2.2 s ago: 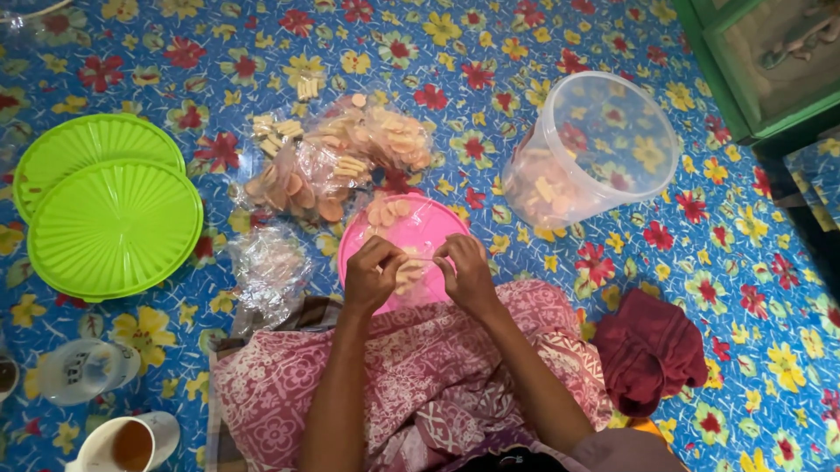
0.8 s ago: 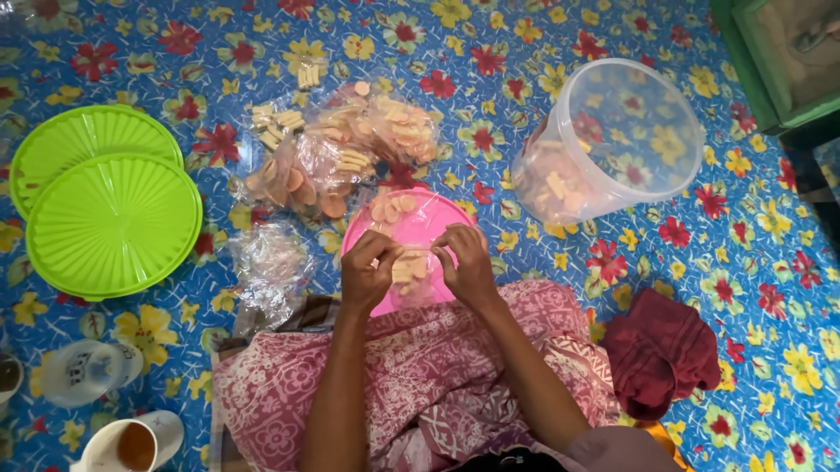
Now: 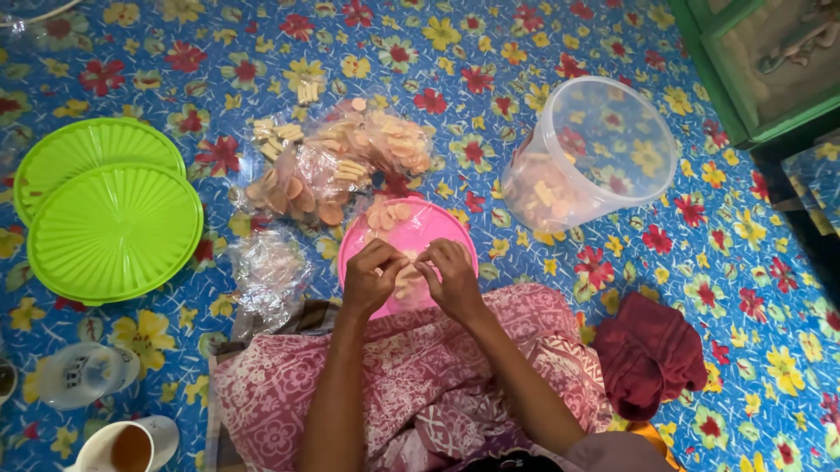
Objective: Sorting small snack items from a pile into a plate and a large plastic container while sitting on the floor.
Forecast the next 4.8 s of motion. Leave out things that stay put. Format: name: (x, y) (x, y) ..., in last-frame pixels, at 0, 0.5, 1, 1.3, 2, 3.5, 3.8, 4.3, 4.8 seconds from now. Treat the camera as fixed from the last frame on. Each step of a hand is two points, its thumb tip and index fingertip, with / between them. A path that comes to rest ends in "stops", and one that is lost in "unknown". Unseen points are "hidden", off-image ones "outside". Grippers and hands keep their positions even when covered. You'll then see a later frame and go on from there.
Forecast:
small clear snack packet: (411, 274) (412, 271) (444, 240) (575, 154) hidden hidden hidden hidden hidden
left hand: (410, 258)/(406, 260) (407, 256)/(401, 259) (407, 250)/(396, 253) (402, 244)/(394, 250) (386, 237)/(382, 248) (411, 263)/(409, 251) (410, 261)/(410, 258) (405, 256)/(402, 259) (408, 261)/(406, 263)
right hand: (416, 265)/(419, 261) (431, 260)/(434, 261) (467, 237)/(468, 237) (605, 157)/(609, 158) (464, 255)/(461, 245) (417, 273)/(424, 250) (411, 271)/(416, 245) (412, 265)/(412, 259) (411, 266)/(415, 265)

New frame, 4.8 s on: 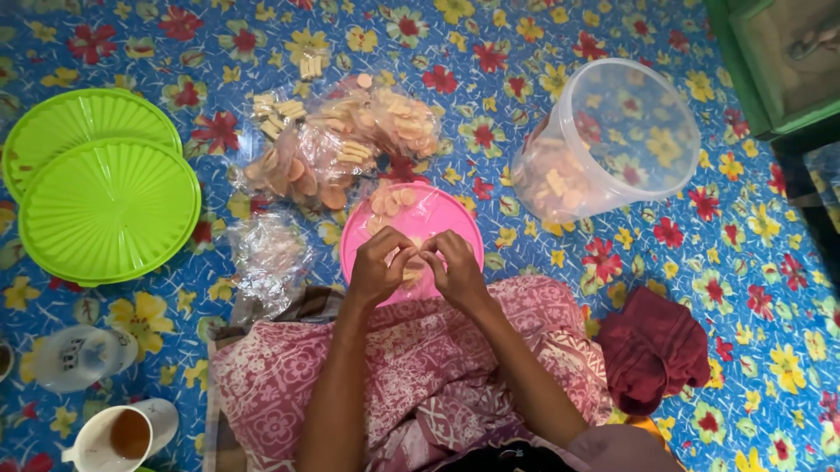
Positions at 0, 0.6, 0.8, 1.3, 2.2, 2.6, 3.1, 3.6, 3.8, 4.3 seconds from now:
small clear snack packet: (415, 261) (409, 259) (417, 261) (408, 261) (411, 250) (413, 259) (413, 268) (413, 265) (415, 264) (481, 208)
left hand: (417, 248)/(415, 251) (398, 243)/(395, 244) (409, 247)/(404, 249) (410, 245)/(407, 248) (403, 237)/(400, 240) (407, 241)/(404, 244) (415, 253)/(410, 255) (409, 251)/(405, 254) (410, 249)/(406, 253) (392, 234)/(399, 223)
right hand: (420, 253)/(423, 252) (450, 254)/(452, 254) (438, 257)/(442, 249) (413, 249)/(414, 246) (432, 243)/(434, 244) (426, 252)/(429, 241) (418, 258)/(420, 256) (432, 258)/(438, 259) (437, 259)/(440, 260) (513, 208)/(515, 211)

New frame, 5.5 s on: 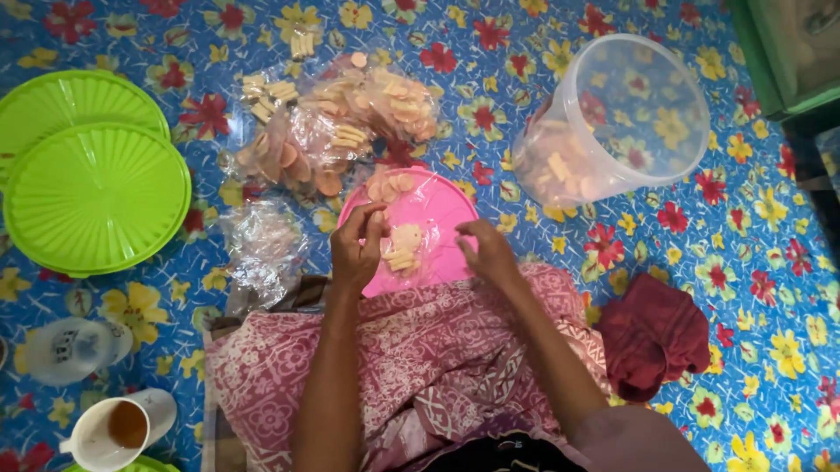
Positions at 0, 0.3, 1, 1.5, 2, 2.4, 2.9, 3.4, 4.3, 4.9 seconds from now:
small clear snack packet: (400, 258) (400, 258) (401, 261) (408, 259) (416, 244) (414, 249) (413, 253) (411, 257) (413, 260) (410, 247)
left hand: (375, 215)/(384, 206) (374, 216)/(382, 209) (375, 218)/(382, 211) (385, 217)/(387, 210) (407, 239)/(407, 222) (413, 241)/(415, 240) (413, 240)/(414, 239) (404, 240)/(403, 241) (411, 242)/(410, 246) (403, 232)/(403, 234)
right hand: (457, 241)/(455, 230) (406, 269)/(398, 249) (408, 278)/(411, 247) (425, 262)/(423, 240) (427, 239)/(432, 211) (419, 244)/(423, 214) (419, 242)/(420, 240) (428, 253)/(430, 252) (416, 247)/(417, 244) (417, 237)/(420, 238)

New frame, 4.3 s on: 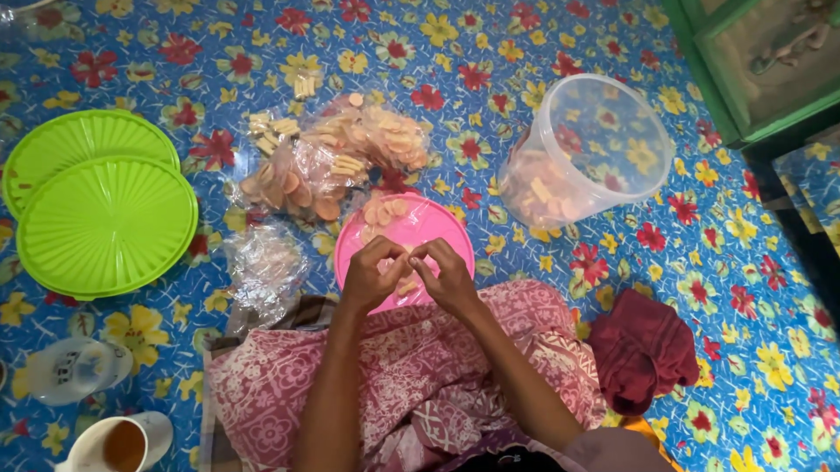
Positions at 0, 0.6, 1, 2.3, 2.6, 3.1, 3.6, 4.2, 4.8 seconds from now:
small clear snack packet: (408, 269) (405, 261) (405, 258) (404, 266) (404, 268) (430, 244) (620, 126) hidden hidden
left hand: (406, 255)/(406, 258) (398, 246)/(398, 248) (392, 241)/(394, 242) (399, 251)/(398, 254) (400, 252)/(397, 257) (382, 240)/(388, 225) (393, 240)/(395, 227) (383, 232)/(385, 221) (365, 230)/(369, 219)
right hand: (410, 260)/(411, 257) (411, 252)/(415, 253) (422, 252)/(424, 253) (424, 263)/(426, 263) (428, 263)/(431, 265) (461, 239)/(460, 238) (657, 124)/(659, 126) (472, 229)/(469, 221) (381, 303)/(380, 276)

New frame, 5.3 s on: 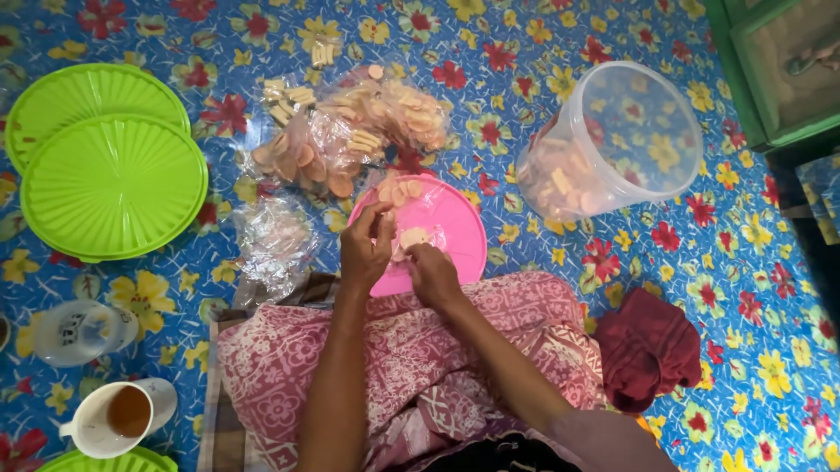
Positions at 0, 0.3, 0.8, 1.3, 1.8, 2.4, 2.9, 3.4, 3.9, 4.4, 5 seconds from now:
small clear snack packet: (403, 254) (438, 242) (448, 233) (437, 229) (438, 227) (438, 256) (433, 259) (433, 245) (432, 240) stops
left hand: (388, 214)/(391, 205) (394, 215)/(396, 208) (421, 228)/(412, 210) (422, 235)/(423, 227) (416, 228)/(415, 222) (434, 246)/(433, 237) (428, 246)/(426, 248) (418, 238)/(416, 238) (425, 242)/(423, 240) (423, 238)/(420, 237) (415, 233)/(413, 232)
right hand: (407, 266)/(405, 254) (445, 246)/(441, 231) (461, 231)/(465, 213) (442, 234)/(451, 212) (453, 234)/(457, 226) (439, 249)/(440, 244) (438, 251)/(437, 250) (449, 250)/(451, 250) (430, 245)/(431, 242) (431, 242)/(433, 241) (449, 247)/(452, 243)

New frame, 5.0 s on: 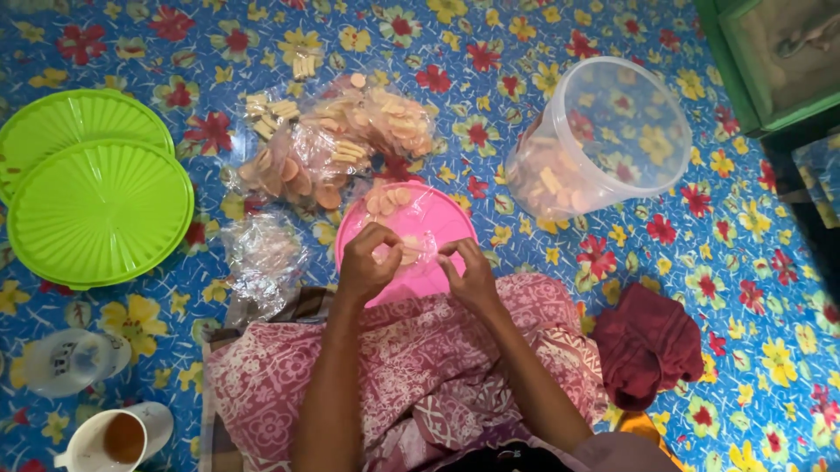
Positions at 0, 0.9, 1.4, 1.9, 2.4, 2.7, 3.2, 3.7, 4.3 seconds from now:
small clear snack packet: (411, 252) (413, 260) (414, 255) (531, 172) (615, 153) hidden hidden hidden hidden
left hand: (400, 245)/(398, 245) (402, 251)/(402, 251) (402, 244)/(401, 247) (392, 228)/(395, 225) (396, 234)/(398, 232) (384, 226)/(387, 223) (362, 223)/(365, 214) (364, 223)/(367, 214) (373, 223)/(375, 216)
right hand: (437, 257)/(440, 253) (428, 262)/(431, 263) (436, 255)/(439, 255) (570, 175)/(569, 181) (635, 151)/(651, 144) (552, 195)/(555, 189) (392, 283)/(389, 264) (391, 281)/(389, 266) (397, 269)/(396, 265)

